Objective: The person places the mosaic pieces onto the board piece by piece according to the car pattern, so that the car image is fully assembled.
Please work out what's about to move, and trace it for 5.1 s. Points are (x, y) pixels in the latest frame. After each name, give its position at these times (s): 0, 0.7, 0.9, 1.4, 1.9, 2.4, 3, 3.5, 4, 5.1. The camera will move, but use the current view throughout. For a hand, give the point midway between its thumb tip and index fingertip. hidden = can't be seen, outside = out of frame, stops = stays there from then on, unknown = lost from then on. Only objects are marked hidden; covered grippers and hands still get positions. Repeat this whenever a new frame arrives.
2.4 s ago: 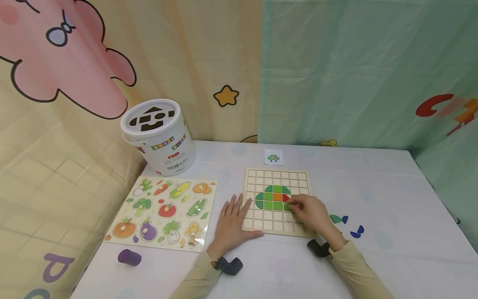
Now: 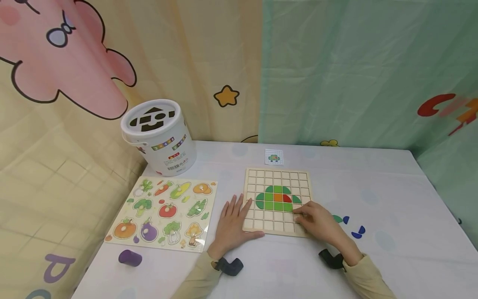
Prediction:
dark green quarter-circle tile: (338, 218) (338, 218) (337, 218) (335, 218) (332, 217) (320, 205) (300, 205) stops
right hand: (295, 216) (337, 219) (337, 222) (336, 222) (335, 221) (319, 208) (302, 207) (300, 207) (299, 206) (310, 210)

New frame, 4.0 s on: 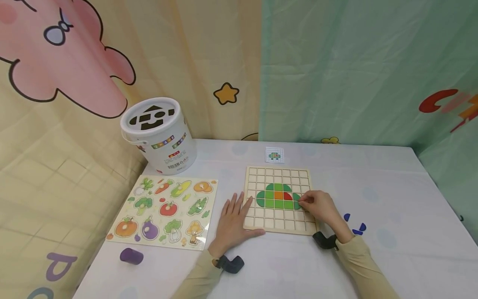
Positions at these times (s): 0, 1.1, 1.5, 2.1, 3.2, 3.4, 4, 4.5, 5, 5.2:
blue semicircle tile: (347, 217) (347, 217) (347, 217) (347, 216) (344, 218) (340, 217) (334, 213) (314, 209) (282, 210) (275, 210)
right hand: (299, 204) (311, 208) (338, 206) (347, 219) (347, 221) (344, 221) (338, 218) (315, 213) (282, 215) (276, 215)

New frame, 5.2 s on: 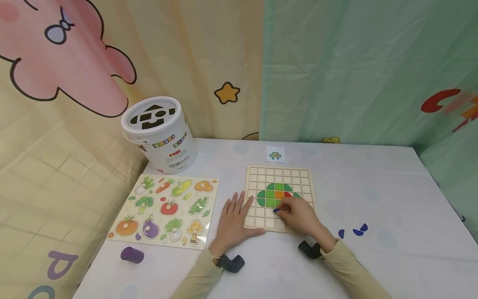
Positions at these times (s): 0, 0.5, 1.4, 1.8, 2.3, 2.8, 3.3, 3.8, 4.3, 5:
right hand: (276, 214) (268, 213) (268, 213) (268, 214) (282, 217) (320, 225) (344, 237) (343, 239) (338, 234) (337, 234)

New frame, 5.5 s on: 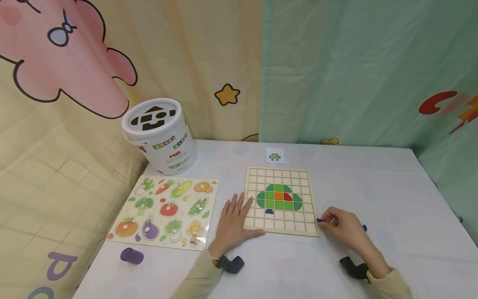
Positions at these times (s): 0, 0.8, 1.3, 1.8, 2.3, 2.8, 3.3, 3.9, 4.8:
blue semicircle tile: (320, 220) (272, 216) stops
right hand: (320, 225) (273, 221) (268, 217) (267, 218) (266, 219) (267, 219) (266, 218) (268, 217) (305, 215)

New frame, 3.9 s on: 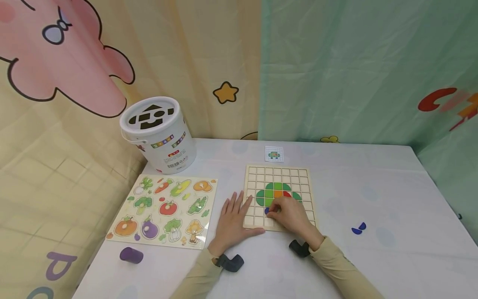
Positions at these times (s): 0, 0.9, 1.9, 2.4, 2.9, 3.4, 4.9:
blue semicircle tile: (362, 226) (362, 226) (362, 227) (360, 227) (354, 221) (354, 221) (291, 208)
right hand: (267, 216) (304, 214) (363, 223) (361, 223) (356, 224) (356, 225) (291, 211)

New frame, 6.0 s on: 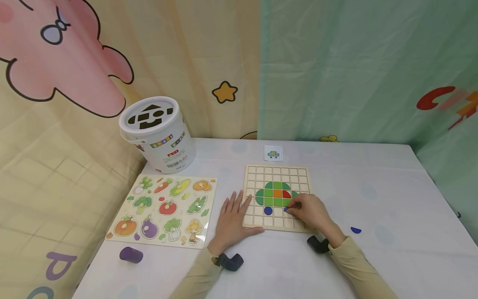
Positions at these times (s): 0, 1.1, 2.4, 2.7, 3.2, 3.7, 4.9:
blue semicircle tile: (356, 230) (356, 230) (354, 228) (351, 228) (349, 229) (347, 229) (286, 213)
right hand: (287, 212) (288, 214) (353, 233) (353, 233) (350, 233) (346, 233) (288, 216)

